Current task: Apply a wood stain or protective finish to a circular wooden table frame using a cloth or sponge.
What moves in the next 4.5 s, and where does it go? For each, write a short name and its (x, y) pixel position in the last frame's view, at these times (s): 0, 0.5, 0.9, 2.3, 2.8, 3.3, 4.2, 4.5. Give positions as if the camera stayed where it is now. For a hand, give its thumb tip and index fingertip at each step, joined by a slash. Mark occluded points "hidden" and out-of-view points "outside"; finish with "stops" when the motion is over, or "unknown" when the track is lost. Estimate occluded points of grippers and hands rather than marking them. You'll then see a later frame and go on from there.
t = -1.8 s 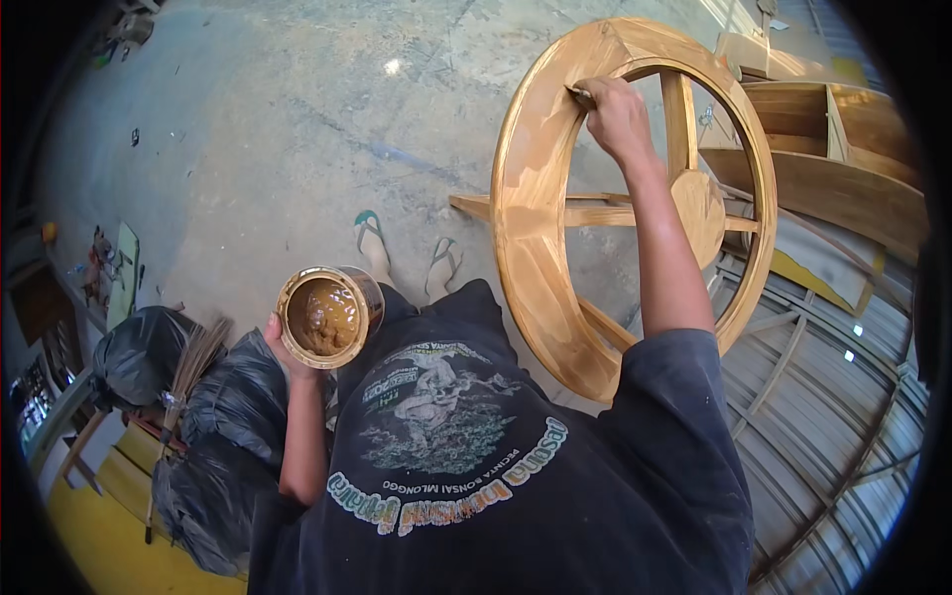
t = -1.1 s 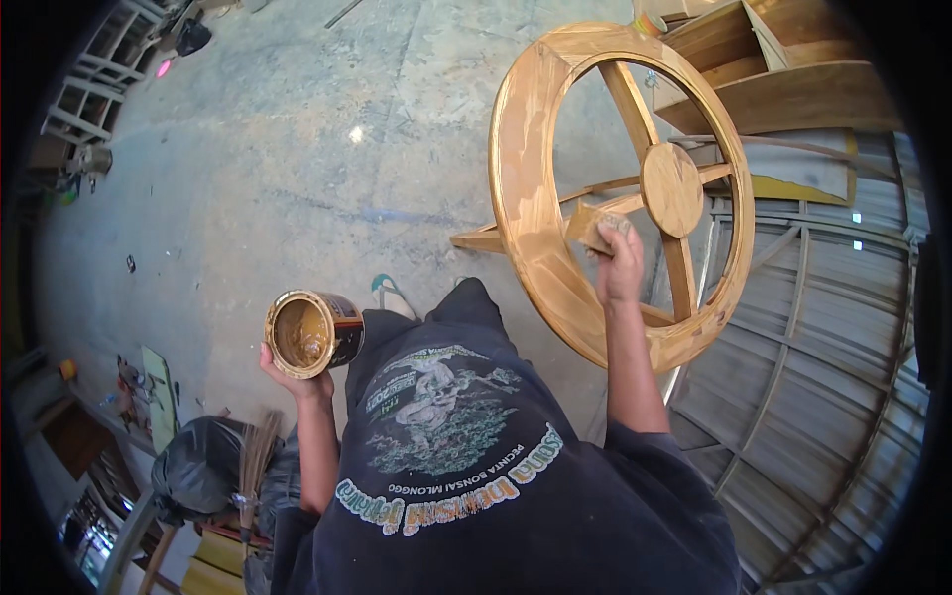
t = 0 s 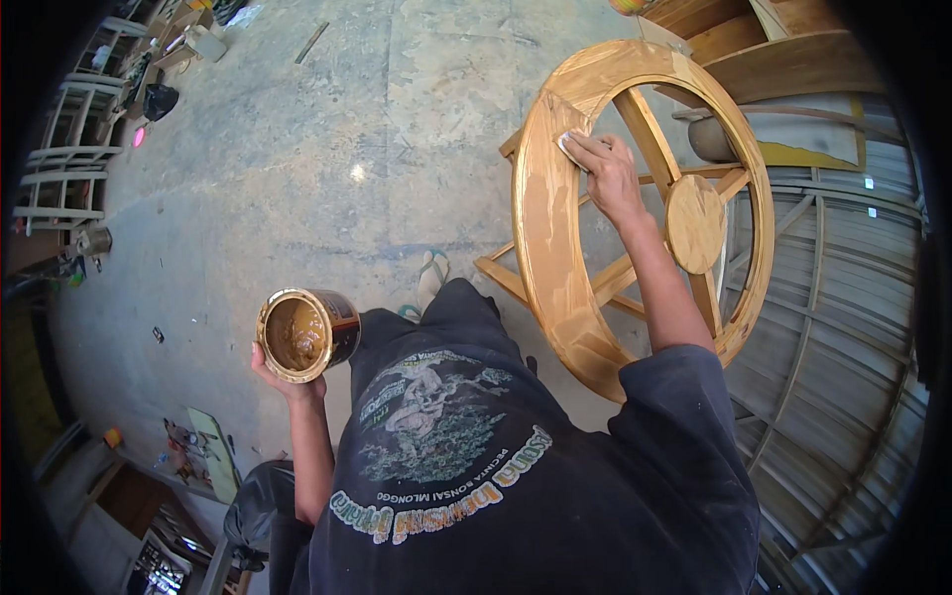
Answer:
open tin can of brown wood filler: (306, 333) (335, 269) (331, 237) (319, 134) (294, 51) (305, 66) (356, 140) (386, 120)
small flat putty scraper: (571, 147) (562, 122) (566, 196) (299, 124) (288, 25) (575, 81) (579, 90) (567, 155)
left hand: (251, 344)/(272, 307) (277, 262)/(307, 238) (270, 225)/(307, 203) (262, 130)/(289, 98) (254, 32)/(290, 30) (262, 45)/(299, 42) (305, 111)/(339, 109) (342, 87)/(374, 91)
right hand: (594, 162)/(569, 141) (579, 142)/(566, 131) (586, 200)/(569, 183) (313, 125)/(319, 108) (296, 30)/(305, 25) (582, 87)/(579, 80) (595, 102)/(580, 85) (583, 167)/(568, 143)

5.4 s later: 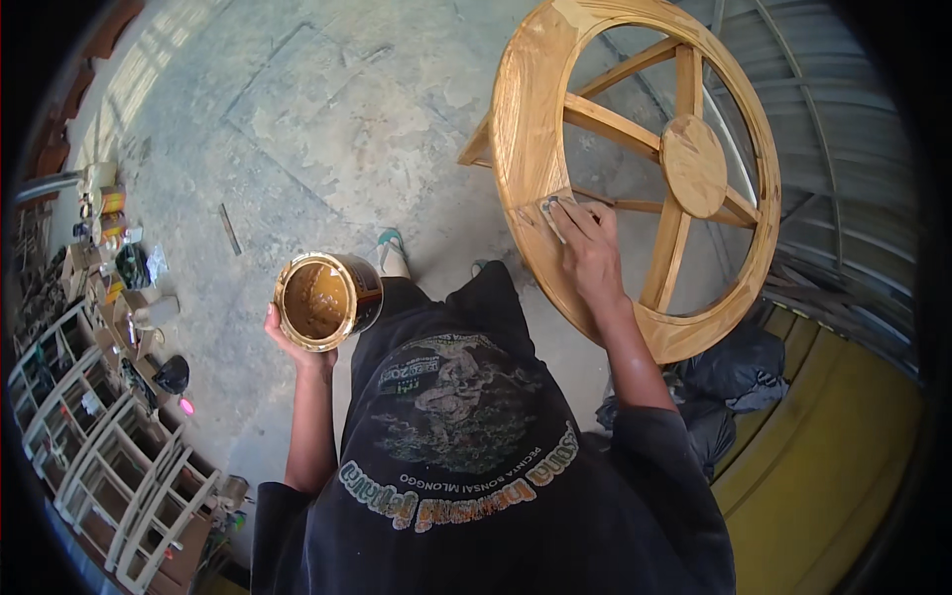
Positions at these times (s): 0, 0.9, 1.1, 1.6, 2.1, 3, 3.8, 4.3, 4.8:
open tin can of brown wood filler: (326, 300) (292, 238) (300, 232) (355, 277) (405, 334) (401, 302) (407, 310) (408, 245) (341, 130)
small flat putty scraper: (552, 213) (533, 188) (499, 207) (623, 200) (599, 199) (594, 202) (594, 210) (594, 215) (539, 188)
left hand: (265, 305)/(293, 272) (238, 223)/(274, 203) (244, 218)/(282, 198) (292, 272)/(322, 244) (345, 345)/(365, 307) (341, 307)/(365, 274) (339, 317)/(364, 282) (340, 231)/(372, 208) (297, 92)/(337, 95)
right hand: (576, 238)/(557, 206) (537, 202)/(539, 186) (504, 225)/(506, 205) (632, 195)/(622, 192) (608, 217)/(593, 198) (589, 221)/(591, 200) (592, 213)/(593, 203) (607, 236)/(605, 212) (557, 204)/(553, 173)

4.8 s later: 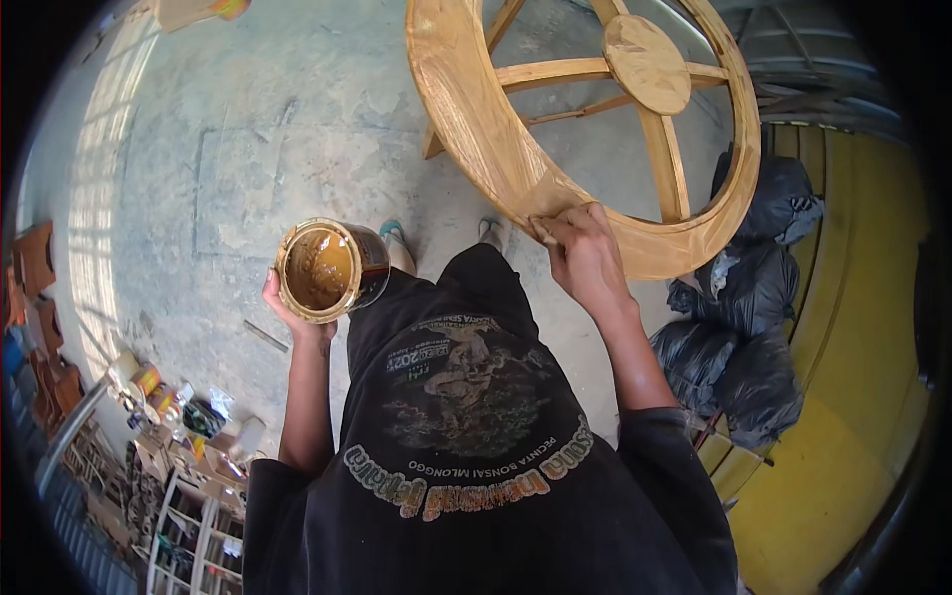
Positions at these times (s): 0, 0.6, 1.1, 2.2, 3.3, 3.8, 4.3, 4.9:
open tin can of brown wood filler: (330, 269) (307, 235) (368, 142) (622, 171) (668, 137) (637, 155) (636, 146) (634, 136)
small flat putty scraper: (543, 231) (509, 197) (582, 223) (669, 102) (711, 97) (633, 33) (613, 29) (674, 50)
left hand: (266, 269)/(299, 238) (249, 222)/(284, 201) (290, 108)/(344, 87) (617, 219)/(583, 177) (676, 171)/(619, 141) (642, 197)/(590, 150) unknown
right hand: (567, 237)/(548, 209) (525, 219)/(517, 192) (586, 252)/(590, 229) (677, 96)/(662, 95) (717, 88)/(706, 83) (653, 31)/(642, 33) (626, 26)/(614, 27) (674, 51)/(670, 53)

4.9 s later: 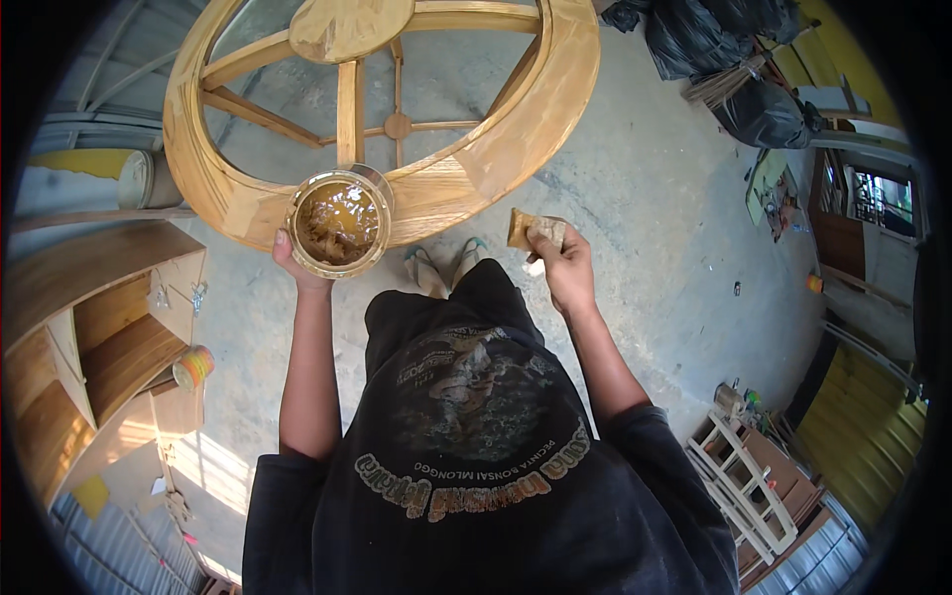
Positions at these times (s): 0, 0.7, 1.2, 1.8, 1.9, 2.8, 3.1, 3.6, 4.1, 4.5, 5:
open tin can of brown wood filler: (341, 222) (339, 206) (358, 196) (393, 216) (404, 215) (409, 217) (411, 218) (428, 221) stops
small flat putty scraper: (534, 232) (511, 165) (492, 231) (541, 238) (552, 243) (552, 229) (552, 249) (567, 241) (565, 246) stops
left hand: (275, 227)/(313, 181) (273, 212)/(309, 172) (294, 180)/(343, 141) (333, 200)/(389, 162) (350, 200)/(399, 162) unknown
right hand: (532, 231)/(527, 231) (535, 186)/(512, 161) (488, 237)/(488, 221) (545, 250)/(551, 233) (545, 253)/(561, 234) (544, 242)/(554, 224) (551, 258)/(545, 247) (551, 252)/(569, 240) (559, 250)/(573, 234) (545, 263)/(558, 246) (554, 250)/(560, 234)

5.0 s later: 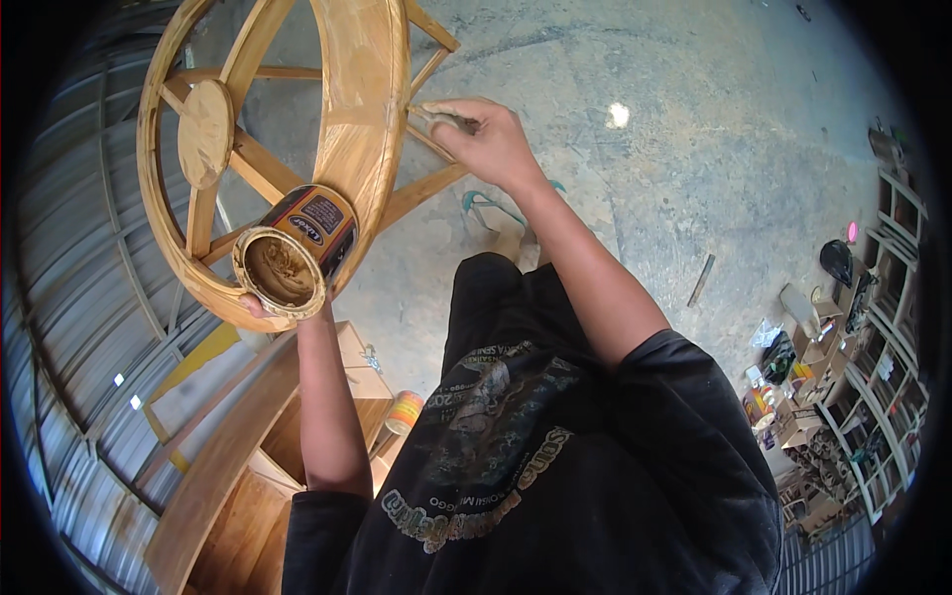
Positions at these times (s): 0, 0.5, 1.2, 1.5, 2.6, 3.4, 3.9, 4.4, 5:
small flat putty scraper: (443, 119) (411, 117) (411, 156) (415, 104) (439, 107) (454, 131) (423, 108) (436, 138) (445, 142)
right hand: (434, 133)/(428, 109) (420, 149)/(403, 117) (415, 170)/(410, 136) (423, 129)/(407, 98) (430, 116)/(427, 98) (450, 148)/(449, 115) (427, 144)/(414, 116) (431, 154)/(431, 128) (440, 144)/(437, 127)

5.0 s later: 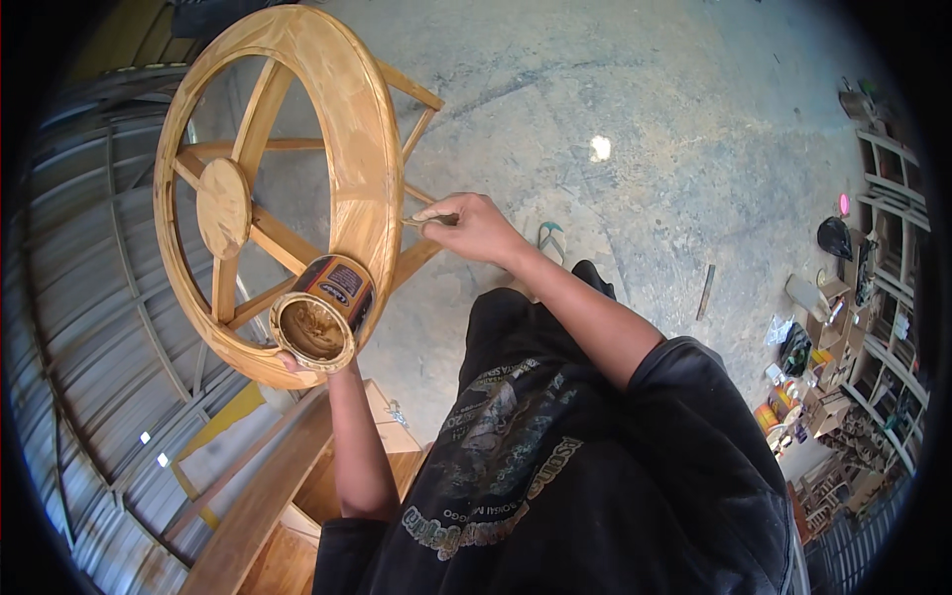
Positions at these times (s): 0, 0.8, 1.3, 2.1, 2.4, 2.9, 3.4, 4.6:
open tin can of brown wood filler: (321, 312) hidden hidden (317, 187) (299, 199) (274, 250) (270, 314) (385, 506)
small flat putty scraper: (431, 220) (444, 65) (442, 62) outside outside outside (349, 30) (367, 430)
right hand: (427, 223)/(423, 208) (450, 79)/(436, 61) (443, 71)/(433, 57) outside outside outside (350, 33)/(347, 39) (368, 432)/(364, 425)

